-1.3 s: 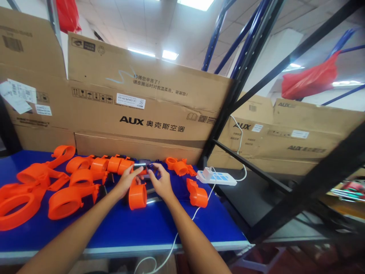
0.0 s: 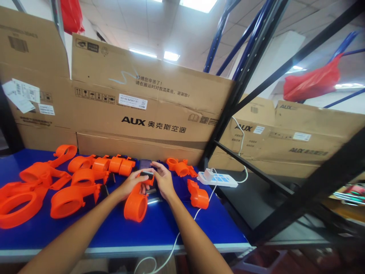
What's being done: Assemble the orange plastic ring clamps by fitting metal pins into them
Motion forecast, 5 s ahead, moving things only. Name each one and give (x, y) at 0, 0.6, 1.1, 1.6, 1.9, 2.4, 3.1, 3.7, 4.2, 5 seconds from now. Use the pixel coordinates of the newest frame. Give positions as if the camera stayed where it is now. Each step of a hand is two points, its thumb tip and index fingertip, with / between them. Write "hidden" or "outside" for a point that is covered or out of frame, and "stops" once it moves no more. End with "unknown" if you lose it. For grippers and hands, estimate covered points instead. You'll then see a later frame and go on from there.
orange plastic ring clamp: (136, 205) (136, 205) (138, 201) (141, 194) (141, 194) (142, 194) (140, 200) (138, 198) (137, 199) (139, 194)
small blue plastic piece: (154, 169) (156, 167) (154, 165) (149, 167) (149, 168) (147, 169) (147, 168) (149, 172) (147, 171) (141, 167)
left hand: (148, 176)/(152, 168) (148, 175)/(151, 168) (146, 172)/(149, 166) (144, 168)/(144, 166) (146, 170)/(143, 167) (144, 169)/(142, 168) (146, 175)/(146, 162) (148, 175)/(151, 166) (148, 174)/(151, 168) (142, 167)/(148, 165)
right hand: (152, 169)/(152, 162) (155, 168)/(161, 156) (154, 167)/(153, 162) (149, 171)/(150, 169) (149, 172)/(150, 171) (150, 173)/(147, 171) (153, 169)/(152, 163) (152, 170)/(152, 166) (151, 170)/(150, 169) (167, 177)/(168, 175)

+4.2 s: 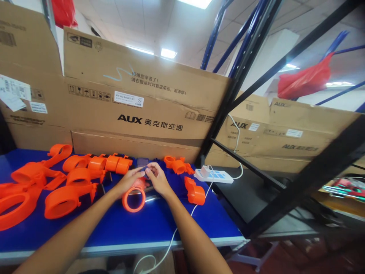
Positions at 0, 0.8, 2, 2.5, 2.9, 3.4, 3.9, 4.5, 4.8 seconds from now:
orange plastic ring clamp: (134, 197) (137, 192) (143, 190) (149, 179) (149, 179) (147, 177) (138, 166) (135, 166) (148, 179)
small blue plastic piece: (144, 169) (139, 165) (137, 163) hidden hidden hidden hidden hidden hidden
left hand: (145, 172)/(149, 166) (139, 165)/(145, 163) (138, 165)/(145, 163) (138, 166)/(138, 158) (139, 166)/(138, 157) (138, 169)/(138, 155) (142, 169)/(139, 159) (140, 167)/(137, 160) (140, 168)/(142, 158)
right hand: (148, 168)/(147, 166) (164, 174)/(166, 173) (148, 171)/(145, 160) (152, 171)/(150, 163) (150, 171)/(149, 163) (149, 176)/(151, 160) (146, 178)/(146, 164) (145, 179)/(146, 163) (154, 167)/(151, 168)

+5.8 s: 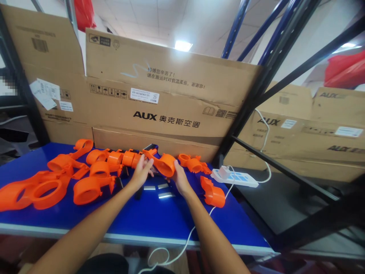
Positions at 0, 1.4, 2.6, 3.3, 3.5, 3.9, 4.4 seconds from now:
orange plastic ring clamp: (163, 164) (158, 164) hidden hidden hidden hidden (103, 178)
orange plastic ring clamp: (83, 147) hidden (148, 141) (171, 164) stops
orange plastic ring clamp: (88, 190) (88, 190) (72, 208) (67, 195) stops
orange plastic ring clamp: (101, 170) (101, 170) (111, 184) (128, 209) (120, 208) (112, 201) (125, 192)
right hand: (174, 160)/(164, 162) (170, 158)/(165, 169) (153, 162)/(159, 156) (174, 160)/(173, 160) (173, 163)/(172, 161) (172, 161)/(170, 160) (172, 158)/(172, 158)

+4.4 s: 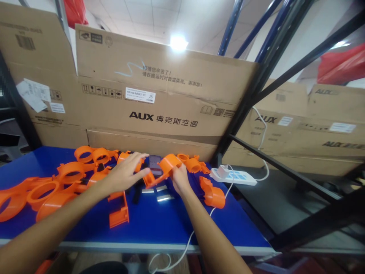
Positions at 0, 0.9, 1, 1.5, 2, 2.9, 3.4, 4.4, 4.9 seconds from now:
orange plastic ring clamp: (168, 167) (137, 166) (139, 168) (152, 183) (150, 185) (149, 190) (154, 189) (144, 176) hidden
small metal strip: (148, 191) (147, 191) (147, 192) (173, 160) (171, 160) (171, 163) (168, 162) (147, 148) hidden
left hand: (147, 172)/(149, 159) (137, 147)/(142, 153) (139, 148)/(141, 154) (152, 160)/(152, 163) (154, 162)/(155, 167) (156, 164)/(156, 172) (156, 164)/(158, 169) (142, 152)/(145, 160) unknown
right hand: (170, 160)/(170, 159) (152, 188)/(151, 183) (152, 193)/(151, 188) (171, 161)/(171, 162) (171, 162)/(171, 163) (172, 164)/(173, 169) (169, 163)/(168, 167) (158, 174)/(154, 164) (155, 179)/(154, 174)

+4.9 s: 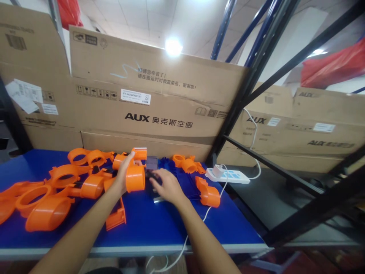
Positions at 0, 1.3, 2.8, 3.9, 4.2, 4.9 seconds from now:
orange plastic ring clamp: hidden (139, 184) (142, 186) (142, 188) stops
small black plastic piece: (153, 176) (144, 156) (146, 159) (147, 160) stops
small blue plastic piece: hidden hidden hidden hidden (169, 164) (161, 163)
right hand: (151, 180)/(150, 175) (174, 165)/(176, 156) (162, 173)/(163, 172) (165, 169)/(164, 169) (168, 165)/(168, 160) (164, 165)/(160, 163)

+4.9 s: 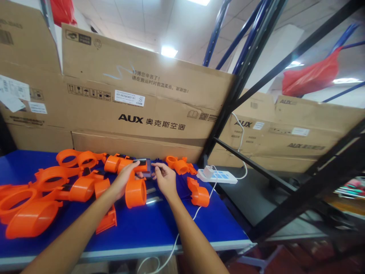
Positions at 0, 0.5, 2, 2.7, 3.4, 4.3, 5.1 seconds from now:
orange plastic ring clamp: (136, 191) (139, 193) (140, 195) (139, 204) (136, 195) (138, 193) (141, 202)
small blue plastic piece: (154, 164) (150, 165) (147, 166) (147, 167) (142, 165) (139, 164) (142, 170)
left hand: (140, 160)/(141, 171) (143, 164)/(143, 168) (144, 168)/(142, 167) (150, 180)/(148, 162) (146, 167)/(147, 162) (141, 163)/(144, 161) (145, 168)/(150, 164)
right hand: (157, 166)/(153, 164) (153, 170)/(151, 165) (151, 172)/(147, 169) (152, 170)/(150, 163) (159, 165)/(155, 165) (167, 172)/(169, 173) (169, 160)/(166, 160)

